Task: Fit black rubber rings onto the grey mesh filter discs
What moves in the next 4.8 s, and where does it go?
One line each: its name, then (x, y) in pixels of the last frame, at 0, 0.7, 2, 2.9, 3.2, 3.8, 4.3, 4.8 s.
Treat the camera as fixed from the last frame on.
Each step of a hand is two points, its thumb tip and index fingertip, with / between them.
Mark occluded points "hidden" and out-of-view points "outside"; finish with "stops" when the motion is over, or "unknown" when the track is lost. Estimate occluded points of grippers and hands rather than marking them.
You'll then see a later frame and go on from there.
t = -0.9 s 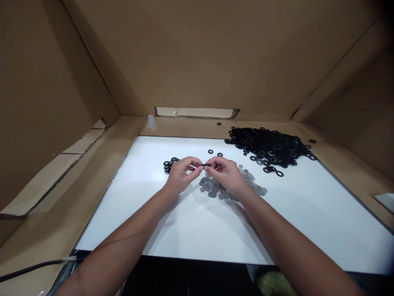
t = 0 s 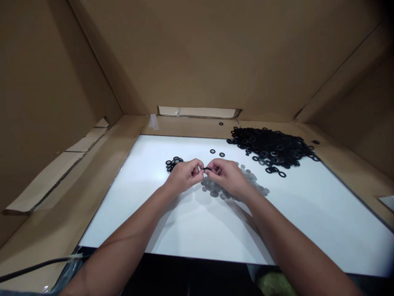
left hand: (201, 173)/(202, 172) (204, 167)/(202, 166) (207, 169)/(205, 169) (205, 166)/(204, 166) (205, 167)/(204, 163) (204, 166)/(204, 167) (207, 169)/(206, 172) (207, 169)/(206, 173)
right hand: (207, 172)/(210, 175) (204, 166)/(209, 168) (205, 169)/(212, 171) (207, 167)/(210, 168) (210, 167)/(208, 166) (209, 172)/(201, 163) (205, 173)/(204, 167) (204, 173)/(204, 169)

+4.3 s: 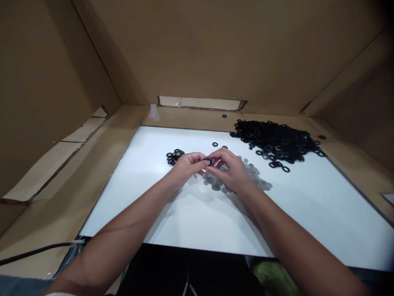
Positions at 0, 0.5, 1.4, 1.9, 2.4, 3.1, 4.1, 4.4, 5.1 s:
right hand: (208, 167)/(207, 160) (207, 166)/(207, 161) (206, 168)/(204, 158) (206, 167)/(205, 159) (205, 168)/(206, 156) (203, 169)/(206, 157) (205, 167)/(206, 160) (205, 168)/(206, 159) (209, 161)/(219, 151)

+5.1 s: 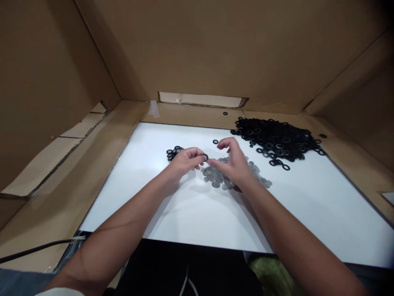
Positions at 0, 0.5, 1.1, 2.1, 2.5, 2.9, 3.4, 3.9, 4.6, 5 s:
black rubber ring with mesh disc: (204, 157) (187, 156) (194, 161) hidden hidden hidden hidden hidden hidden hidden
black rubber ring: hidden (263, 144) (262, 141) (203, 157) (203, 158) (204, 159) (205, 159) (207, 154) (209, 156) (210, 156)
left hand: (207, 157)/(203, 160) (184, 152)/(189, 151) (195, 160)/(199, 162) (203, 157)/(200, 161) (203, 157)/(201, 161) (204, 158)/(202, 162) (205, 159)/(203, 162) (210, 157)/(205, 158) stops
right hand: (209, 158)/(219, 148) (263, 142)/(260, 142) (264, 145)/(258, 143) (220, 160)/(217, 162) (216, 164)/(217, 166) (216, 163)/(215, 164) (220, 157)/(217, 160) (211, 157)/(211, 159) (210, 156)/(210, 158) (210, 156)/(213, 160)

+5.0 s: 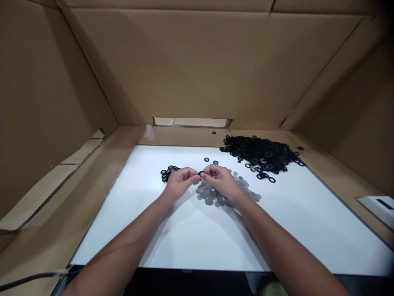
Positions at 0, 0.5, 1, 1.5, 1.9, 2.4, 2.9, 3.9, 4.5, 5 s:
black rubber ring: (201, 174) (202, 176) (203, 174) (204, 176) (206, 178) (204, 176) (200, 170) (197, 174) (201, 179) (203, 187)
grey mesh filter disc: (201, 176) (202, 177) (203, 175) (204, 177) (206, 178) (204, 177) (200, 171) (198, 175) (201, 180) (203, 188)
left hand: (200, 177)/(198, 178) (201, 178)/(198, 180) (202, 178)/(200, 180) (200, 180)/(200, 183) (203, 180)/(203, 182) (200, 178)/(202, 180) (198, 173)/(197, 176) (197, 176)/(195, 178) (200, 182)/(199, 184) (203, 188)/(201, 189)
right hand: (201, 175)/(205, 178) (201, 177)/(206, 180) (202, 176)/(207, 178) (203, 178)/(206, 180) (206, 179)/(210, 180) (204, 177)/(208, 179) (198, 171)/(204, 174) (197, 174)/(200, 176) (201, 180)/(203, 183) (203, 187)/(204, 189)

